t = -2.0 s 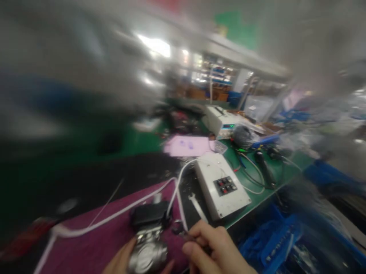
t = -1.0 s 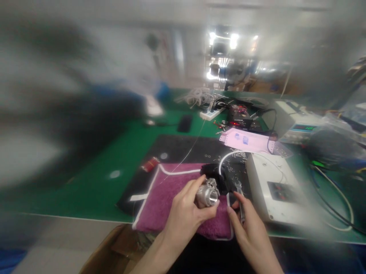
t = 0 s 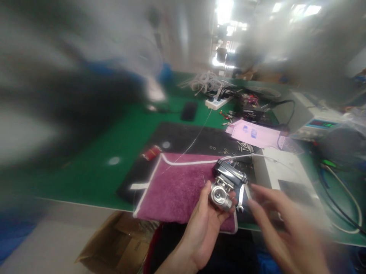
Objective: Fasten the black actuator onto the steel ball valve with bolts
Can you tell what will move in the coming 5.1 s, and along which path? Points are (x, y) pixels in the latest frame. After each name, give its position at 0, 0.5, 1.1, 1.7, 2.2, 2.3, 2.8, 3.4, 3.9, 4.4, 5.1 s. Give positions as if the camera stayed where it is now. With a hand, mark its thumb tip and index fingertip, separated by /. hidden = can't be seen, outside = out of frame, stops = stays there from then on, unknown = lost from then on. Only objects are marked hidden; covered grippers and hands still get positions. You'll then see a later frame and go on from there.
small steel washer: (210, 148) (210, 148) (210, 148) (212, 147) (214, 147) (214, 147) (234, 185) (228, 184) (228, 182) hidden hidden
small steel nut: hidden hidden hidden hidden hidden hidden hidden hidden (222, 152) (222, 152) (224, 144)
right hand: (253, 205)/(252, 190) (214, 147)/(217, 144) (214, 148)/(216, 144) (213, 149)/(215, 144) (212, 148)/(214, 145) (212, 147)/(215, 145) (241, 186)/(239, 186) (235, 190)/(230, 190) (241, 192)/(230, 185) (230, 149)/(228, 148) (225, 144)/(226, 141)

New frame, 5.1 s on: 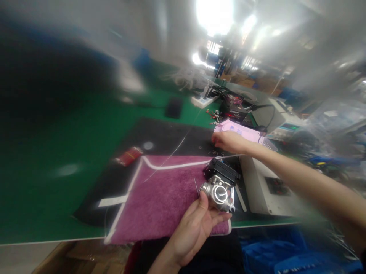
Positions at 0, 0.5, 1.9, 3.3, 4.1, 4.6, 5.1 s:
small steel nut: (214, 145) (226, 186) (227, 185) (226, 184) (225, 185) hidden hidden
left hand: (204, 191)/(224, 191) (204, 190)/(225, 190) (202, 187)/(219, 185) (201, 188)/(218, 186) (202, 190)/(223, 188) stops
right hand: (215, 145)/(215, 141) (235, 188)/(229, 188) (231, 194)/(224, 188) (236, 195)/(224, 188) (237, 195)/(226, 189) (241, 203)/(232, 197) (240, 202)/(231, 194)

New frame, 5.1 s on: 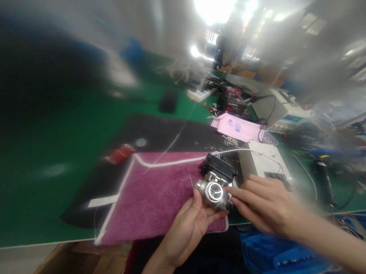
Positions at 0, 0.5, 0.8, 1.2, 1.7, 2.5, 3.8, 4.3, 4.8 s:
small steel washer: (207, 148) hidden hidden hidden (198, 144) (204, 180) (205, 179) hidden hidden
right hand: (236, 200)/(226, 192) (216, 147)/(215, 148) (209, 148)/(213, 144) (196, 145)/(198, 140) (196, 144)/(199, 141) (209, 181)/(209, 184) (213, 184)/(208, 182) (218, 160)/(212, 162) (211, 150)/(213, 146)

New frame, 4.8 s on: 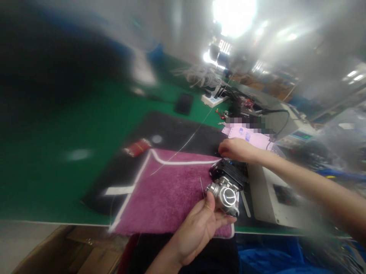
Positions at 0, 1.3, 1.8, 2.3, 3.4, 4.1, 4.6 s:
small steel nut: (220, 154) hidden hidden (214, 181) (217, 182) stops

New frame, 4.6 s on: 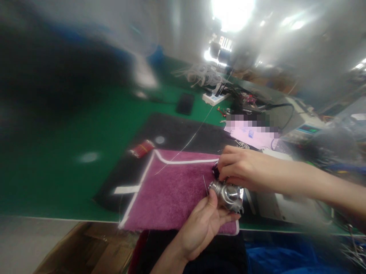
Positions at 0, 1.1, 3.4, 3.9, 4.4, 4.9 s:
steel open-end wrench: (242, 201) hidden hidden (244, 171) (256, 209) (247, 212)
left hand: (214, 189)/(234, 190) (214, 188)/(234, 190) (212, 189)/(234, 193) (214, 186)/(232, 187) (214, 181)/(233, 194) (217, 182)/(233, 188)
right hand: (227, 182)/(222, 184) (241, 185)/(226, 183) unknown

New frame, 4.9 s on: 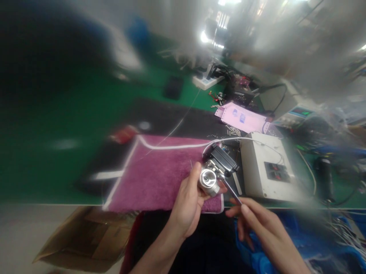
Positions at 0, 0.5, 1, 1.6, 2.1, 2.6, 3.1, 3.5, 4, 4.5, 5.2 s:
steel ball valve with black actuator: (216, 169) (213, 169) (214, 170) (216, 173) (212, 172) (213, 172) (213, 171) (213, 173) (213, 170) (212, 172) (211, 175)
steel open-end wrench: (232, 192) (244, 195) (234, 189) (228, 189) (248, 192) (221, 147) (207, 145) (207, 148) (231, 177) (202, 153) (202, 158)
left hand: (200, 164)/(218, 171) (198, 165)/(217, 176) (199, 166)/(217, 177) (199, 168)/(214, 178) (196, 166)/(216, 181) (196, 166)/(216, 177) (196, 166)/(216, 179) (196, 165)/(215, 178) (195, 165)/(216, 176) (195, 164)/(214, 173) (196, 165)/(214, 176)
right hand: (240, 205)/(231, 205) (264, 221)/(255, 209) (243, 208)/(249, 216) (228, 194)/(226, 201) (253, 207)/(257, 199) (214, 149)/(225, 144) (197, 147)/(205, 144) (204, 146)/(205, 143) (241, 184)/(241, 179) (190, 131)/(201, 137) (183, 134)/(185, 138)

